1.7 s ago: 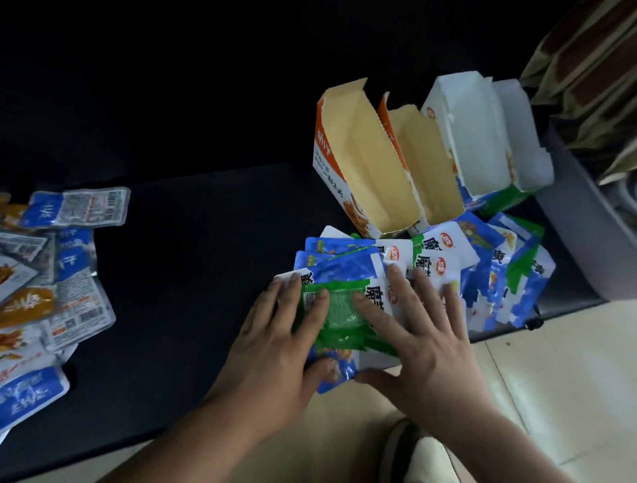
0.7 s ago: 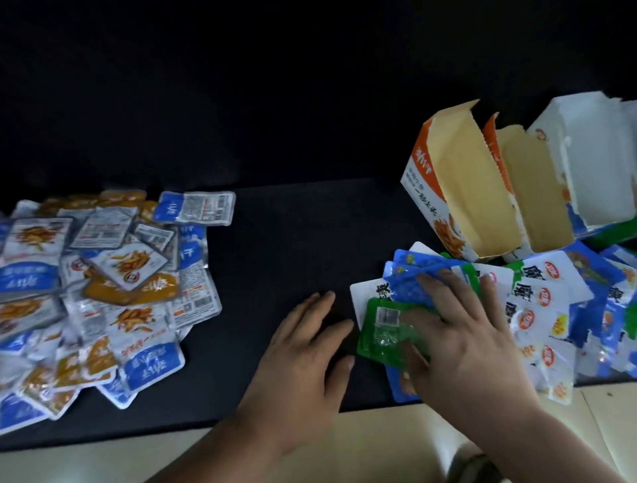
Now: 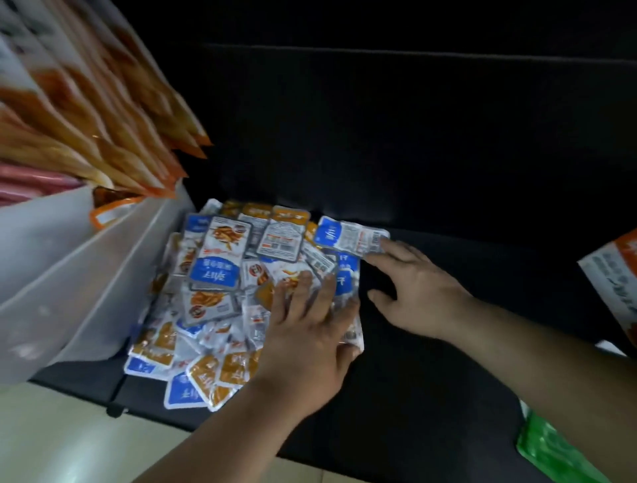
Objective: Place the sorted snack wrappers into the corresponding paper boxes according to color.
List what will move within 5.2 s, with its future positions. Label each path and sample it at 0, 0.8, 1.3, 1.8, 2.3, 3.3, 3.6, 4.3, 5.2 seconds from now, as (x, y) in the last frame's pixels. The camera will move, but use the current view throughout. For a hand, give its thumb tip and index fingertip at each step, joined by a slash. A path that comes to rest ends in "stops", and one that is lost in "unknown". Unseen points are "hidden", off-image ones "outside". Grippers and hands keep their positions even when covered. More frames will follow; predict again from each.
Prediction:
blue and white snack packet: (351, 237) (369, 289) (457, 279) (489, 266) (466, 276) (476, 272) (499, 283) stops
blue and white snack packet: (345, 279) (324, 287) (392, 293) (403, 292) (410, 278) (428, 266) (440, 258) (470, 248) (470, 248)
orange and white snack packet: (284, 234) (284, 234) (284, 234) (284, 234) (284, 234) (349, 274) (405, 269) (391, 261) (400, 254)
blue and white snack packet: (284, 274) (284, 274) (284, 274) (284, 274) (284, 274) (284, 274) (284, 274) (323, 260) (436, 282)
left hand: (356, 346)/(353, 295) (340, 345)/(341, 299) (388, 367)/(388, 325) (363, 359)/(361, 319) (411, 345)/(415, 296) (351, 326)/(351, 297) (389, 316)/(408, 269) (362, 342)/(340, 291) (421, 295)/(433, 275)
right hand: (368, 288)/(364, 243) (358, 320)/(370, 282) (482, 273)/(479, 285) (416, 302)/(428, 259) (450, 301)/(452, 264) (420, 301)/(439, 267) (422, 308)/(425, 267) (378, 302)/(378, 265) (439, 277)/(446, 253)

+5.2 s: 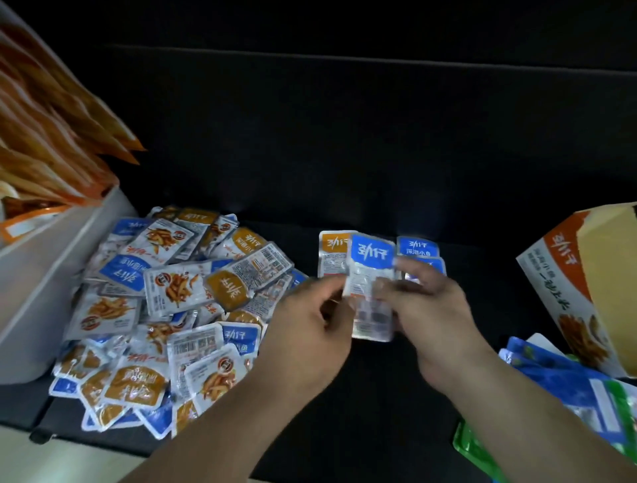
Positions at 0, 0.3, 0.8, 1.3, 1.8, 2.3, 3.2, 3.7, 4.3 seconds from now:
blue and white snack packet: (370, 287) (424, 292) (412, 273) (419, 253) stops
blue and white snack packet: (294, 281) (291, 293) (297, 244) (417, 302) (404, 280) (390, 273) stops
orange and white snack packet: (249, 276) (249, 276) (249, 276) (249, 276) (282, 269) (328, 279) (325, 274) stops
blue and white snack packet: (237, 434) (237, 434) (237, 434) (237, 434) (237, 434) (237, 434) (255, 364) (411, 311) (412, 274)
orange and white snack packet: (261, 307) (261, 307) (261, 307) (261, 307) (271, 296) (280, 287) (286, 263) stops
blue and white snack packet: hidden hidden hidden hidden hidden hidden hidden (240, 360) (317, 343)
left hand: (355, 300)/(368, 279) (289, 328)/(272, 298) (272, 266)/(270, 268) (369, 306)/(377, 300) (277, 295)/(275, 278) (298, 292)/(294, 268) (241, 344)/(244, 326) (242, 393)/(235, 368) (294, 308)/(300, 314)
right hand: (377, 281)/(384, 257) (434, 279)/(439, 261) (396, 304)/(407, 266) (420, 285)/(439, 260) (400, 308)/(406, 288) (316, 317)/(309, 284) (258, 378)/(256, 366) (406, 310)/(421, 328) (327, 320)/(328, 307)

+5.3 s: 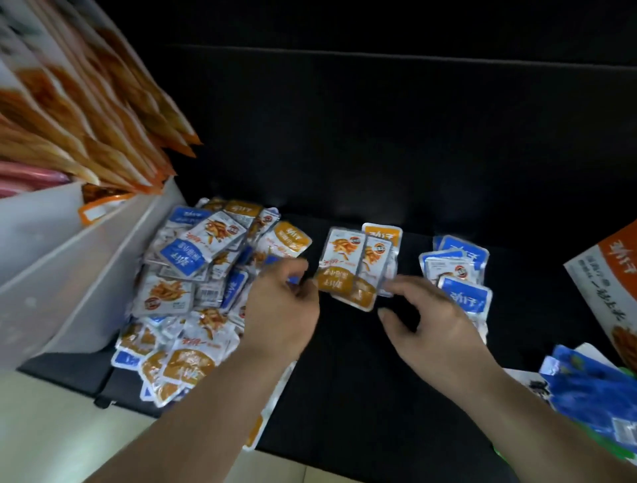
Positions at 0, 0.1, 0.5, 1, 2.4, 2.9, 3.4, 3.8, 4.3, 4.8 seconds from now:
orange and white snack packet: (269, 408) (269, 408) (252, 379) (269, 354) (344, 236) stops
blue and white snack packet: (274, 274) (273, 287) (272, 298) (298, 274) (444, 297) (450, 321) (444, 334) stops
orange and white snack packet: hidden hidden hidden hidden (222, 354) (222, 354) (259, 349) (245, 330) (294, 352) (335, 307)
orange and white snack packet: hidden hidden hidden hidden hidden hidden (278, 373) (259, 366) (288, 299) (345, 284)
left hand: (314, 277)/(309, 259) (290, 312)/(291, 292) (259, 414)/(238, 368) (273, 351)/(254, 342) (386, 325)/(384, 305) (322, 385)/(318, 358) (265, 397)/(254, 347) (226, 344)/(238, 331) (270, 334)/(284, 321) (248, 380)/(246, 373)
right hand: (383, 313)/(379, 286) (370, 327)/(366, 296) (311, 363)/(310, 333) (291, 331)/(296, 339) (451, 296)/(473, 258) (432, 337)/(450, 289) (309, 362)/(312, 327) (301, 346)/(303, 312) (298, 334)/(298, 315) (335, 285)/(335, 283)

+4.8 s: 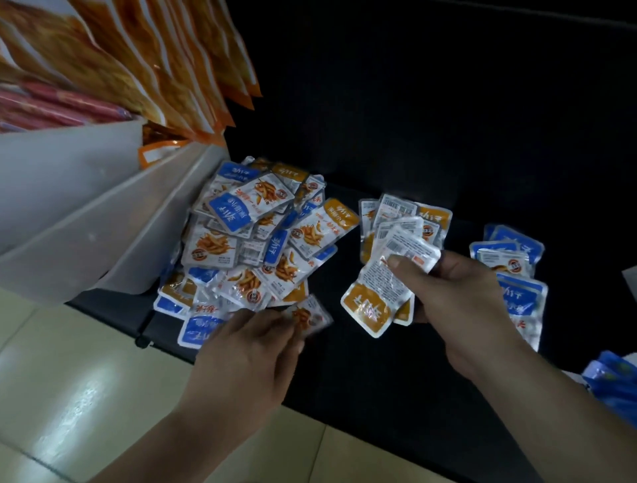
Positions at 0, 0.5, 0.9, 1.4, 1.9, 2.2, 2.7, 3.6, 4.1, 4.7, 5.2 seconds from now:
blue and white snack packet: (504, 265) (504, 265) (504, 265) (504, 265) (504, 265) (504, 265) (504, 265) (504, 265) (516, 296) (517, 346) (515, 305)
blue and white snack packet: (534, 322) (534, 322) (534, 322) (534, 322) (585, 320) (626, 338) (551, 348) (545, 341) (483, 331) hidden hidden
blue and white snack packet: (521, 309) (521, 309) (521, 309) (521, 309) (526, 347) (515, 332) (483, 317) hidden hidden hidden hidden
orange and white snack packet: (390, 282) (379, 251) (369, 264) stops
orange and white snack packet: (400, 261) (415, 229) (400, 235) stops
blue and white snack packet: (302, 321) (338, 286) (308, 308) (309, 313) stops
left hand: (295, 341)/(289, 334) (322, 279)/(331, 293) (302, 295)/(310, 297) (449, 334)/(447, 312) (499, 361)/(487, 325) (497, 331)/(484, 326) (461, 351)/(473, 308) (496, 346)/(494, 325) (459, 334)/(450, 306) (507, 340)/(518, 305) (514, 309)/(508, 285)
right hand: (396, 260)/(394, 258) (427, 233)/(427, 224) (429, 255)/(422, 246) (550, 308)/(560, 305) (544, 330)/(546, 331) (556, 323)/(574, 329) (515, 334)/(544, 301) (528, 335)/(542, 331) (513, 299)/(535, 305) (537, 306)/(517, 308) (563, 306)/(541, 308)

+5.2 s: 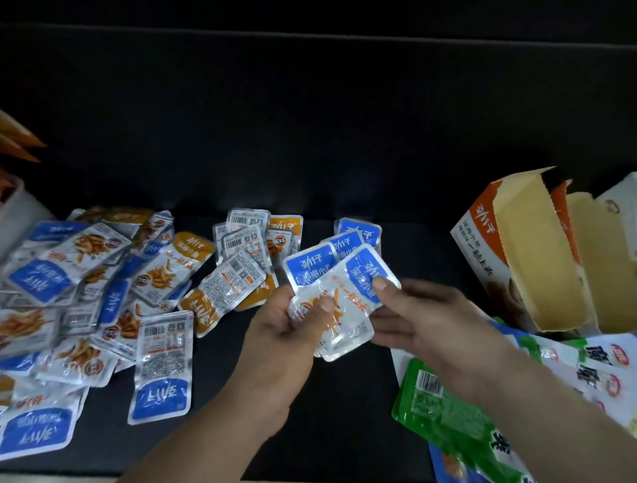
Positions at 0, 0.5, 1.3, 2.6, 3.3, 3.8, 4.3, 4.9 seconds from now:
blue and white snack packet: (346, 246) (346, 246) (361, 252) hidden hidden hidden hidden hidden
blue and white snack packet: (346, 294) (358, 312) (377, 307) (399, 297) (394, 304) (395, 305) hidden hidden
left hand: (334, 301)/(330, 278) (364, 320)/(365, 289) (346, 273)/(353, 240) (348, 258)/(338, 266) (357, 287)/(363, 268) (347, 280)/(364, 274) (367, 277)/(363, 246) (350, 293)/(346, 271)
right hand: (372, 285)/(367, 290) (365, 296)/(369, 258) (383, 292)/(398, 249) (410, 281)/(431, 253) (406, 277)/(407, 263) (412, 276)/(406, 273) (380, 254)/(387, 234) (377, 283)/(375, 245)

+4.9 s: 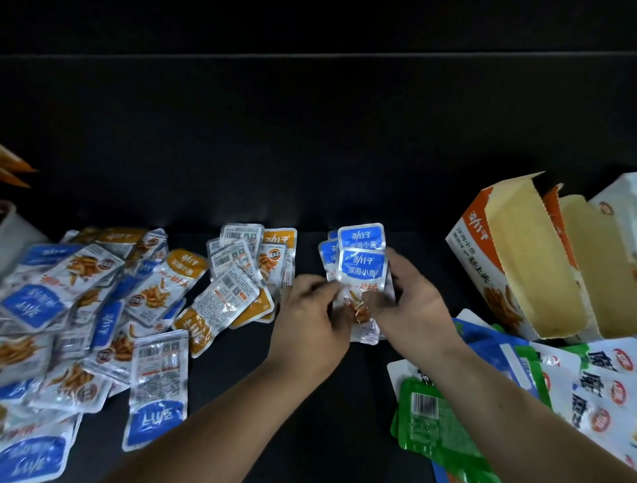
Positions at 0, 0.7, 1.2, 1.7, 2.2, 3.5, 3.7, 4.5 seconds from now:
orange and white snack packet: (282, 243) (282, 243) (282, 243) (274, 272) (258, 296) hidden hidden hidden
orange and white snack packet: hidden (209, 251) (209, 251) (211, 289) (169, 329) (169, 329) (169, 329) hidden
orange and white snack packet: (242, 235) (242, 235) (242, 235) (248, 274) (217, 312) (217, 312) (217, 312) (242, 311)
orange and white snack packet: (216, 309) (216, 309) (221, 302) (256, 334) (238, 402) (298, 322) (304, 322) (325, 325)
orange and white snack packet: (238, 267) (238, 267) (229, 270) (265, 300) (266, 359) (257, 369) (252, 363) (303, 325)
left hand: (345, 306)/(340, 283) (180, 404)/(199, 367) (231, 321)/(221, 272) (275, 359)/(268, 302) (250, 393)/(219, 391) (258, 369)/(249, 314) (249, 371)/(251, 355) (246, 334)/(229, 305)
right hand: (372, 295)/(368, 256) (252, 340)/(259, 291) (249, 341)/(253, 297) (268, 331)/(266, 281) (265, 358)/(274, 350) (300, 334)/(304, 308) (310, 332)/(309, 301) (306, 318)/(317, 306)

